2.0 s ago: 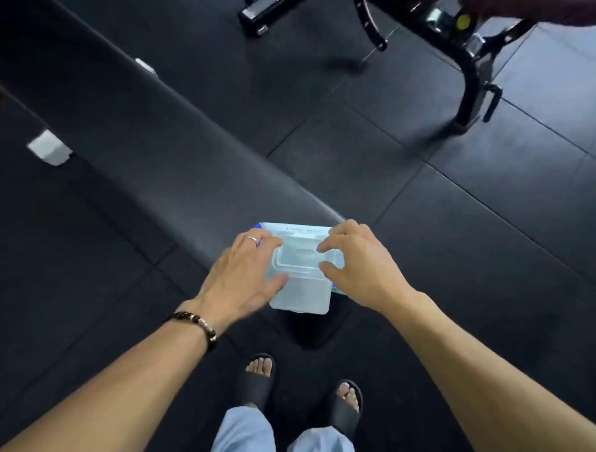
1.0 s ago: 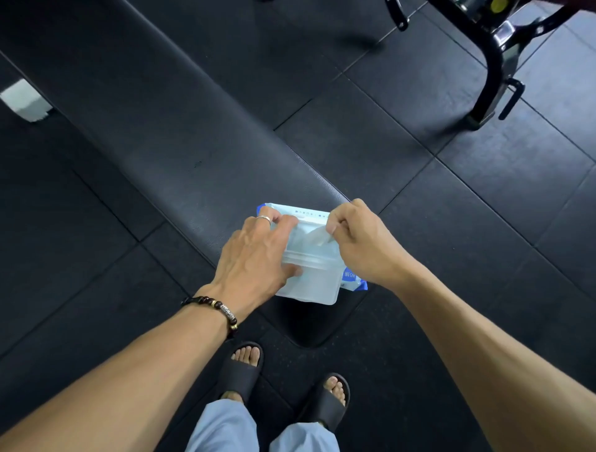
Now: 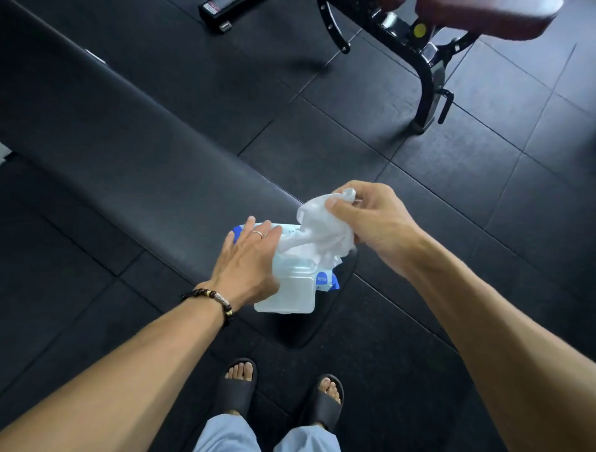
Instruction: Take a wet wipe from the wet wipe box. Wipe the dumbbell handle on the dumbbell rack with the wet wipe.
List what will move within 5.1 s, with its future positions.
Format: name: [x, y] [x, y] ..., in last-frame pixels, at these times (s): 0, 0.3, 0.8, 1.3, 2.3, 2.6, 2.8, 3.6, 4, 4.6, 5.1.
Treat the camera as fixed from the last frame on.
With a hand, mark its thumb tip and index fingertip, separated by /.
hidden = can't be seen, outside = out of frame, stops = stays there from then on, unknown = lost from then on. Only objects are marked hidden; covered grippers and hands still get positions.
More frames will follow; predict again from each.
white wet wipe: [319, 231] [352, 263] outside outside hidden hidden hidden hidden hidden hidden hidden
left hand: [274, 273]/[281, 230] [349, 244]/[342, 246] outside outside unknown
right hand: [328, 200]/[326, 209] [353, 250]/[359, 219] outside outside unknown

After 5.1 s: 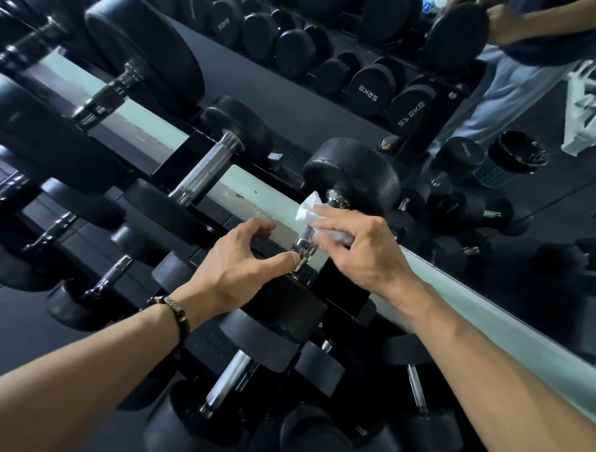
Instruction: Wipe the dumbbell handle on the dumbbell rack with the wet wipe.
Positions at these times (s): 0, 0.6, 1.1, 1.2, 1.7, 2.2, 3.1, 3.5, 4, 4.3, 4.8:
white wet wipe: [317, 214] [301, 223] [325, 203] [334, 200] [329, 219] [336, 209] [315, 218] [291, 248] [304, 227] [306, 228] [317, 241]
left hand: [298, 255]/[281, 222] [295, 254]/[280, 220] [295, 254]/[280, 221] [294, 253]/[279, 222] [294, 254]/[280, 224] [295, 253]/[282, 224] [268, 224]/[272, 225] [265, 228]/[269, 221] stops
right hand: [316, 232]/[311, 216] [313, 241]/[297, 220] [362, 214]/[353, 199] [364, 216]/[355, 203] [335, 235]/[326, 225] [337, 221]/[329, 210] [316, 216]/[308, 217] [301, 256]/[286, 262] [308, 235]/[292, 225] [308, 245]/[295, 234] [318, 249]/[321, 231]

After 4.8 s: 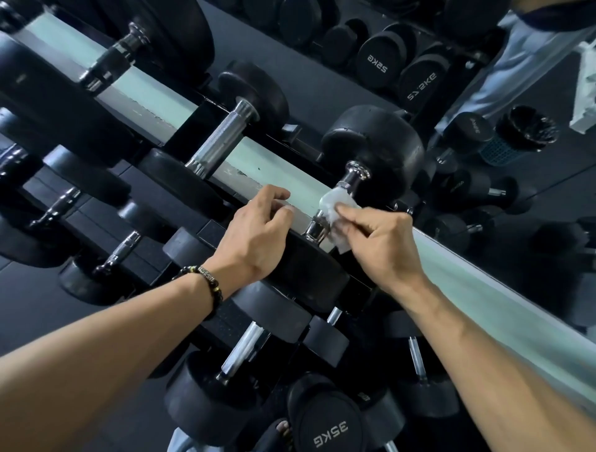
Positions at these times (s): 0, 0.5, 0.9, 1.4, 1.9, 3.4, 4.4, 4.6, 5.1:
white wet wipe: [338, 213] [361, 191] [357, 194] [330, 235] [332, 235] [333, 228] [333, 228] [327, 206] [328, 230]
left hand: [286, 203]/[290, 193] [289, 207]/[293, 194] [287, 204]/[291, 193] [283, 205]/[290, 192] [285, 206]/[289, 192] [286, 207]/[290, 195] [285, 208]/[294, 204] [285, 208]/[294, 206] [286, 205]/[291, 202]
right hand: [339, 221]/[342, 203] [366, 184]/[359, 209] [358, 192]/[363, 221] [334, 229]/[347, 260] [336, 222]/[328, 242] [337, 211]/[325, 244] [336, 228]/[323, 214] [327, 217]/[311, 202] [330, 230]/[308, 227]

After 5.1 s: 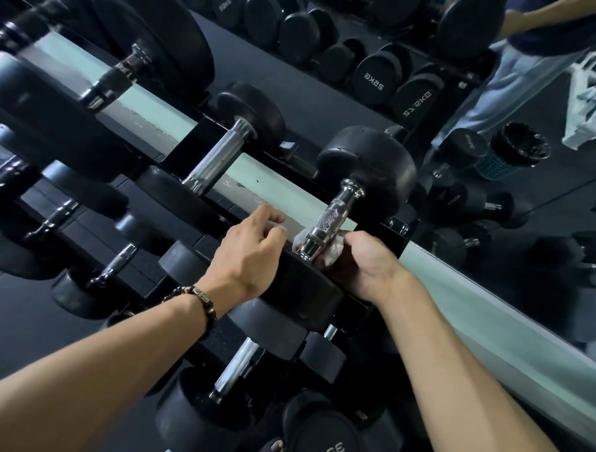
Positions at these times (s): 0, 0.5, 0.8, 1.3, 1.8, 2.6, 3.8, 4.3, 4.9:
white wet wipe: [324, 247] [333, 214] [341, 215] [333, 229] [301, 186] [343, 203] [331, 213] [301, 240] [320, 222]
left hand: [282, 223]/[287, 219] [280, 226]/[288, 219] [281, 222]/[290, 222] [331, 228]/[321, 184] [301, 186]/[298, 176] [335, 208]/[344, 214] [342, 206]/[327, 209] [296, 251]/[278, 236] [325, 212]/[315, 217]
right hand: [326, 248]/[304, 244] [334, 220]/[317, 210] [346, 218]/[333, 207] [333, 205]/[329, 234] [346, 227]/[343, 229] [344, 238]/[341, 233] [330, 256]/[330, 261] [333, 262]/[324, 263] [333, 262]/[323, 265]

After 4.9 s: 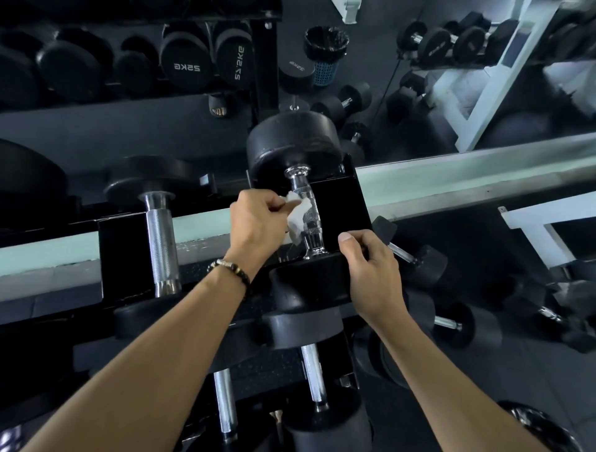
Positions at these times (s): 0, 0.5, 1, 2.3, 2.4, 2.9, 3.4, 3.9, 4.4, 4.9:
white wet wipe: [297, 216] [309, 228] [305, 218] [295, 231] [297, 225] [308, 236] [308, 212] [290, 182] [304, 195] [310, 232]
left hand: [293, 206]/[291, 216] [315, 221]/[306, 236] [305, 204]/[302, 228] [287, 235]/[298, 236] [288, 235]/[303, 226] [291, 259]/[313, 249] [291, 229]/[310, 209] [290, 180]/[290, 199] [311, 201]/[304, 216] [323, 225]/[300, 225]
right hand: [341, 234]/[335, 243] [345, 234]/[334, 246] [344, 233]/[335, 249] [344, 233]/[335, 252] [344, 233]/[337, 255] [347, 232]/[335, 253] [348, 233]/[335, 250] [344, 234]/[336, 255] stops

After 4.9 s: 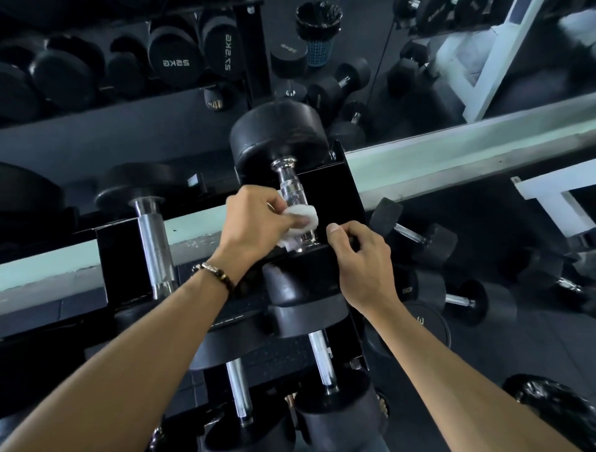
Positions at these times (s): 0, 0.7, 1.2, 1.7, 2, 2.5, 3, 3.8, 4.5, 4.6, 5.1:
white wet wipe: [299, 225] [295, 200] [305, 197] [271, 199] [234, 245] [161, 301] [170, 238] [145, 248] [148, 261] [138, 243] [138, 269]
left hand: [312, 216]/[288, 219] [308, 194]/[275, 201] [312, 201]/[286, 204] [277, 191]/[248, 202] [240, 241]/[221, 237] [156, 318]/[158, 294] [140, 274]/[143, 256] [120, 288]/[129, 261] [124, 290]/[109, 270] [120, 290]/[106, 272] [118, 296]/[106, 277]
right hand: [332, 224]/[327, 249] [334, 223]/[328, 250] [333, 221]/[326, 245] [331, 221]/[328, 244] [317, 227]/[309, 216] [160, 312]/[159, 269] [178, 235]/[175, 219] [166, 243]/[153, 252] [170, 258]/[153, 266] [160, 235]/[131, 245] [144, 270]/[135, 285]

